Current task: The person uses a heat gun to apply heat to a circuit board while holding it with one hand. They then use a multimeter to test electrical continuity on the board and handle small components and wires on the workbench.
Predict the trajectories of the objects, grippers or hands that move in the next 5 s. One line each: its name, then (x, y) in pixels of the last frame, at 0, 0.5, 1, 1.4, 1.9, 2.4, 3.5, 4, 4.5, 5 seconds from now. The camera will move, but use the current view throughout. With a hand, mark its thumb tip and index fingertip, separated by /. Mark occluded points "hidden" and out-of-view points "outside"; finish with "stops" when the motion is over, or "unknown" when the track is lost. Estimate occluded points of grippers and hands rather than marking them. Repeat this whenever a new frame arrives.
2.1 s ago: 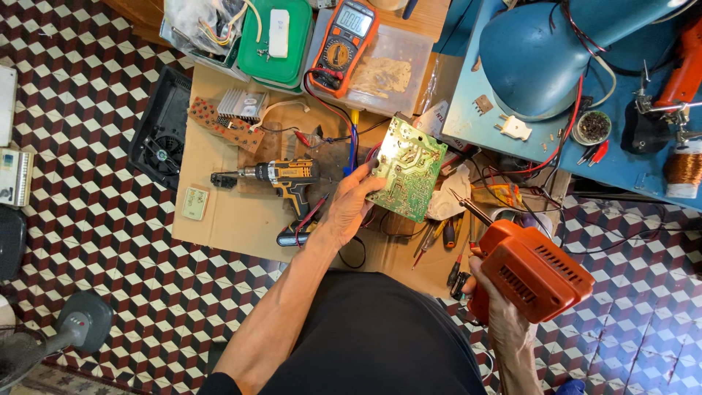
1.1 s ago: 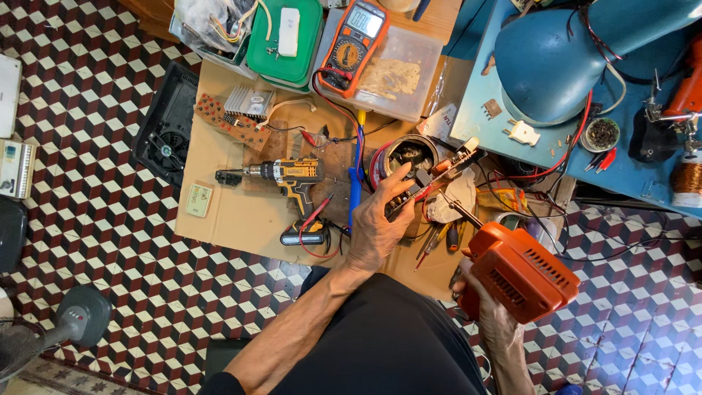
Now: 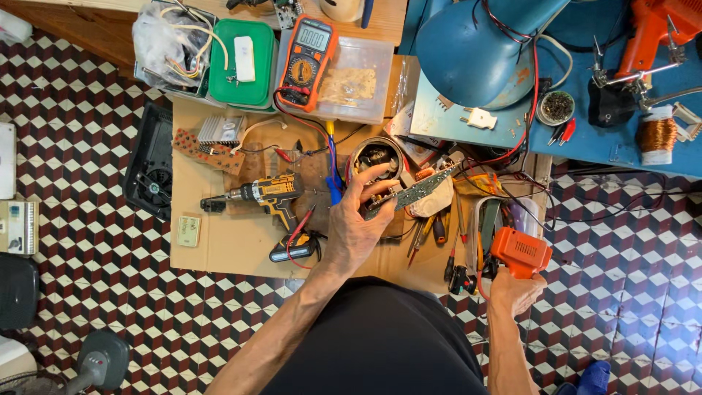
green circuit board: (417, 189) (420, 197) (447, 192) (413, 185) (403, 185) (405, 182) (396, 154) (394, 155) (389, 158) (388, 160)
orange soldering gun: (519, 253) (524, 252) (524, 252) (524, 252) (524, 252) (524, 252) (524, 252) (520, 246) (520, 247) (574, 319)
left hand: (394, 203)/(383, 168) (384, 190)/(382, 172) (407, 236)/(410, 219) (417, 247)/(427, 229) (415, 249)/(427, 227) (418, 251)/(422, 223) (346, 177)/(354, 161) (347, 184)/(351, 161) (353, 187)/(351, 168) (353, 188)/(360, 173)
right hand: (501, 267)/(536, 273) (488, 198)/(470, 191) (487, 188)/(458, 175) (473, 173)/(440, 157) (464, 164)/(429, 151) (432, 182)/(425, 170) (382, 192)/(385, 154) (502, 259)/(543, 252) (499, 263)/(543, 268) (525, 314)/(542, 302)

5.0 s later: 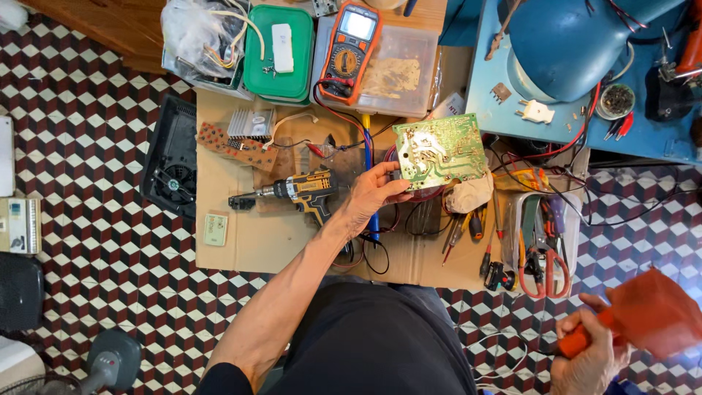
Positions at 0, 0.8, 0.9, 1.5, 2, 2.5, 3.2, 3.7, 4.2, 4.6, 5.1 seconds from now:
orange soldering gun: (649, 314) (472, 265) (473, 265) (474, 262) (470, 259) (472, 262) (478, 258) (476, 256) (477, 252) stops
left hand: (405, 181)/(407, 166) (403, 195)/(411, 172) stops
right hand: (588, 309)/(603, 297) (429, 264)/(459, 239) (429, 267)/(459, 243) (429, 267)/(447, 249) (428, 261)/(452, 239) (433, 264)/(448, 248) (436, 261)/(458, 240) (434, 267)/(442, 258) (435, 260)/(441, 257) stops

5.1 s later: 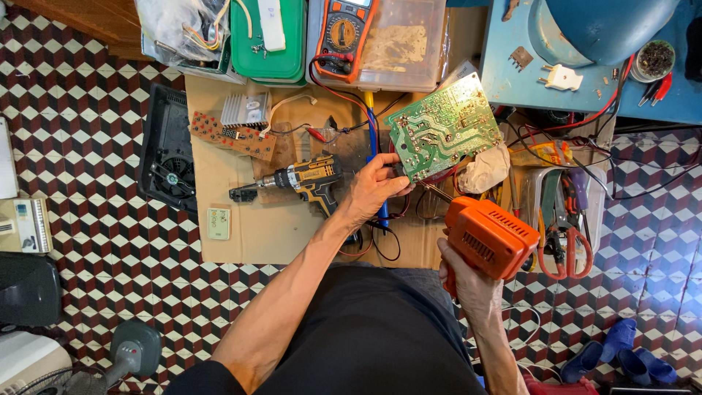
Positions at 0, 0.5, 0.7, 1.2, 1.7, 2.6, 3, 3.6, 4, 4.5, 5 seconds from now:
green circuit board: (444, 127) (442, 126) (443, 127) (443, 128) (445, 130) (448, 128) (429, 127) stops
orange soldering gun: (490, 238) (493, 234) (494, 234) (492, 234) (493, 235) (590, 243) (561, 223) stops
left hand: (404, 179)/(403, 160) (405, 178)/(403, 158) (403, 178)/(403, 159) (403, 180)/(402, 160) (404, 179)/(403, 158) (383, 167)/(381, 141) (328, 182)/(334, 177) (429, 283)/(446, 273) (445, 296)/(470, 276) (439, 296)/(462, 266) (431, 258)/(438, 252)
right hand: (444, 246)/(449, 242) (447, 244)/(451, 237) (446, 243)/(450, 239) (447, 244)/(451, 238) (446, 244)/(448, 239) (563, 254)/(603, 263) (489, 244)/(504, 228) (482, 201)/(447, 190) (497, 215)/(453, 200) (476, 214)/(432, 200) (491, 219)/(462, 201)

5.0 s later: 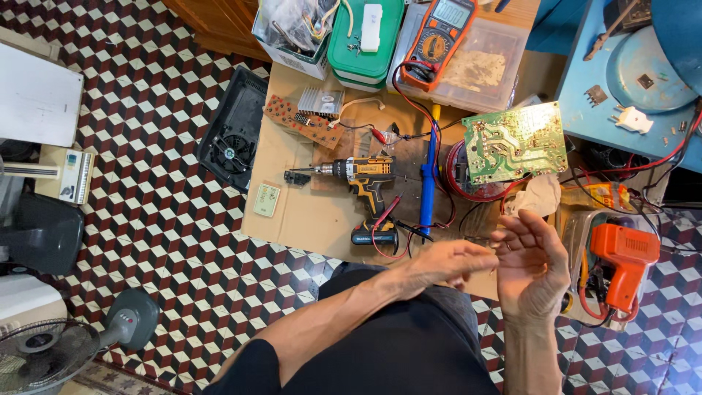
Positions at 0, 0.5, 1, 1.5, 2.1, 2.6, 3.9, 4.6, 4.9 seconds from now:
red multimeter probe: (387, 212) (387, 212) (387, 212) (387, 212) (387, 212) (445, 232) (427, 247) (439, 203) (403, 176)
black multimeter probe: (410, 228) (410, 228) (410, 228) (410, 228) (432, 224) (437, 260) (437, 259) (457, 225) (470, 219)
left hand: (485, 263)/(485, 263) (450, 185)/(446, 157) (452, 182)/(453, 155) (411, 174)/(414, 169) (444, 229)/(440, 223) (431, 190)/(439, 198) (434, 214)/(459, 225) (451, 198)/(460, 195) (420, 175)/(426, 176)
right hand: (555, 232)/(525, 213) (511, 195)/(523, 153) (496, 186)/(502, 151) (516, 231)/(541, 210) (487, 265)/(489, 256) (445, 262)/(442, 252) (446, 260)/(450, 221) (453, 231)/(442, 223) (472, 211)/(474, 195)

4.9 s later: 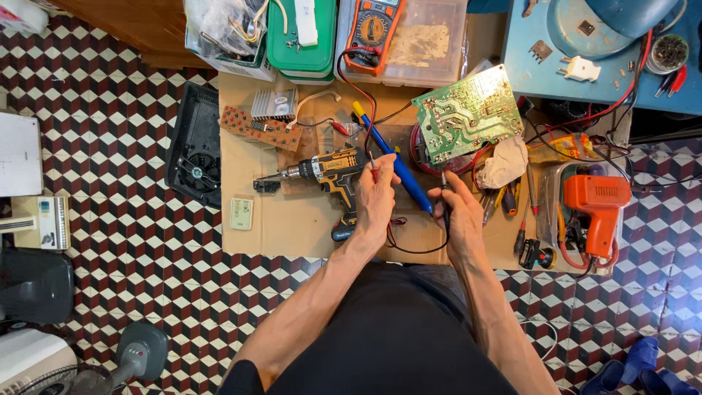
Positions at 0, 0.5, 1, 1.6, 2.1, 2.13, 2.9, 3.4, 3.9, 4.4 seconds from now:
red multimeter probe: (373, 166) (396, 160) (400, 159) (400, 162) (395, 157) (395, 156) (416, 157) stops
black multimeter probe: (445, 197) (434, 185) (432, 190) (433, 192) (438, 186) stops
left hand: (387, 163)/(395, 162) (418, 157)/(410, 148) (422, 156)/(412, 146) (422, 159)/(414, 150) (411, 164)/(413, 146) (409, 161)/(410, 149) (428, 153)/(421, 148) (435, 151)/(428, 147) (435, 151)/(427, 148) (430, 152)/(421, 150)
right hand: (446, 189)/(446, 173) (437, 174)/(431, 158) (436, 171)/(430, 158) (436, 171)/(430, 162) (441, 170)/(436, 161) (442, 170)/(436, 161) (445, 172)/(440, 160) (446, 171)/(438, 163) stops

